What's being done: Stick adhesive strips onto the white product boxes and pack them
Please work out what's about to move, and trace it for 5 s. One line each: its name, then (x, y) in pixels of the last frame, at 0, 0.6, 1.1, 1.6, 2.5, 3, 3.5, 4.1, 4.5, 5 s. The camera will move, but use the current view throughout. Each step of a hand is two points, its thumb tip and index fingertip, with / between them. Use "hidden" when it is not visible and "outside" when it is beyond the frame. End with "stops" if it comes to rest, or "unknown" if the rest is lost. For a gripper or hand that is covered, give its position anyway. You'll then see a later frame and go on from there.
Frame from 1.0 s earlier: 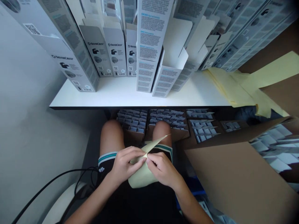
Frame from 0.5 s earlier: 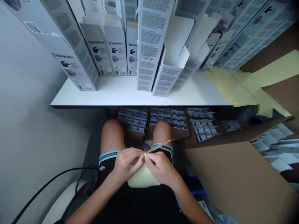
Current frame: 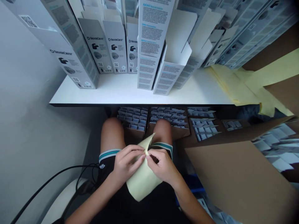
yellow backing sheet: (143, 174) (145, 170) (145, 167) (146, 168) (276, 62) (202, 94) (198, 96) stops
clear adhesive strip: hidden hidden hidden hidden hidden hidden hidden (153, 147) (157, 149) (159, 149)
right hand: (147, 156)/(155, 164) (146, 156)/(152, 165) (148, 155)/(153, 166) (147, 157)/(154, 165) outside (213, 92)/(212, 94) (159, 140)/(157, 136) (157, 146)/(157, 151) (159, 145)/(160, 149) (163, 146)/(162, 149)

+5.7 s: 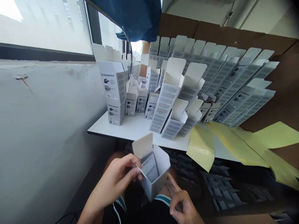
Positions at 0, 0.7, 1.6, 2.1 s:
white product box with open flaps: (153, 171) (143, 180) (138, 168) (137, 168)
clear adhesive strip: hidden hidden (152, 198) (142, 203)
left hand: (141, 167)/(141, 171) (138, 167)/(136, 152) (138, 200)/(138, 180) (138, 198)/(137, 177)
right hand: (171, 211)/(170, 212) (152, 204)/(152, 204) (159, 195)/(154, 197) (146, 202)/(143, 203)

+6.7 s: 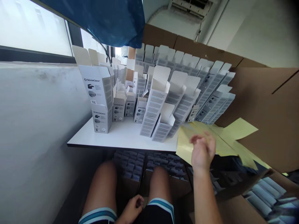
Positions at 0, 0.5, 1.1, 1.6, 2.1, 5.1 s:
yellow backing sheet: (186, 144) (186, 144) (184, 161) (167, 192) (143, 207) (186, 142)
left hand: (143, 208)/(144, 203) (135, 158)/(136, 160) (159, 177)/(157, 173) (159, 200)/(159, 195) (135, 208)/(125, 184) (145, 186)/(145, 192)
right hand: (194, 138)/(202, 132) (174, 186)/(173, 182) (190, 178)/(189, 177) outside/(173, 223) (152, 222)/outside (150, 198)/(148, 191)

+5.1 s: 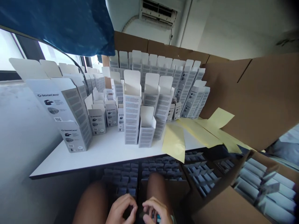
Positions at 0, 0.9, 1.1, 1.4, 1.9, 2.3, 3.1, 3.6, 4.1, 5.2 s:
white product box with open flaps: (97, 121) (98, 119) (99, 120) (105, 127) (126, 188) (139, 211) (133, 213) (123, 217) stops
clear adhesive strip: (140, 213) (145, 223) outside outside outside hidden hidden outside outside outside
left hand: (135, 206)/(135, 212) (106, 121)/(96, 108) (106, 116)/(102, 113) (99, 122)/(100, 121) (119, 184)/(118, 183) (124, 199)/(121, 201) outside/(133, 215) outside outside outside
right hand: (142, 219)/(140, 210) (149, 219)/outside (151, 218)/outside (154, 213)/(156, 222) outside outside outside outside outside outside

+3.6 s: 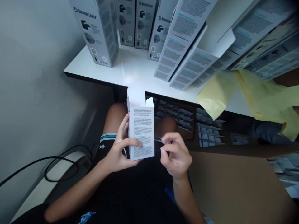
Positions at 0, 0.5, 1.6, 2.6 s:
white product box with open flaps: (142, 131) (138, 129) (138, 130) (143, 137)
clear adhesive strip: (157, 150) (143, 162) (142, 161) hidden
right hand: (160, 149)/(159, 153) (148, 164)/(145, 167) (150, 162)/(146, 164) (143, 169)/(162, 128)

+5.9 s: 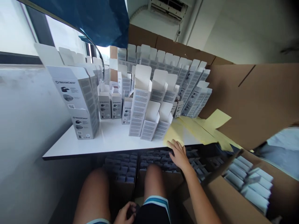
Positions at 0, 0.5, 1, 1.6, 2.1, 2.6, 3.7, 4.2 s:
yellow backing sheet: (174, 134) (179, 160) (172, 179) (152, 200) (164, 192) (158, 193) (177, 139) (179, 141)
clear adhesive strip: hidden hidden hidden hidden hidden (142, 219) hidden (146, 199)
left hand: (136, 215)/(136, 208) (150, 191)/(152, 188) (168, 192)/(166, 187) (140, 213)/(143, 210) (144, 222)/(148, 218) (140, 215)/(142, 220) unknown
right hand: (172, 151)/(168, 142) (183, 188)/(173, 178) outside/(189, 211) (152, 217)/(152, 199) outside/(146, 208) outside/(146, 208) (179, 141)/(179, 140) (149, 193)/(147, 202)

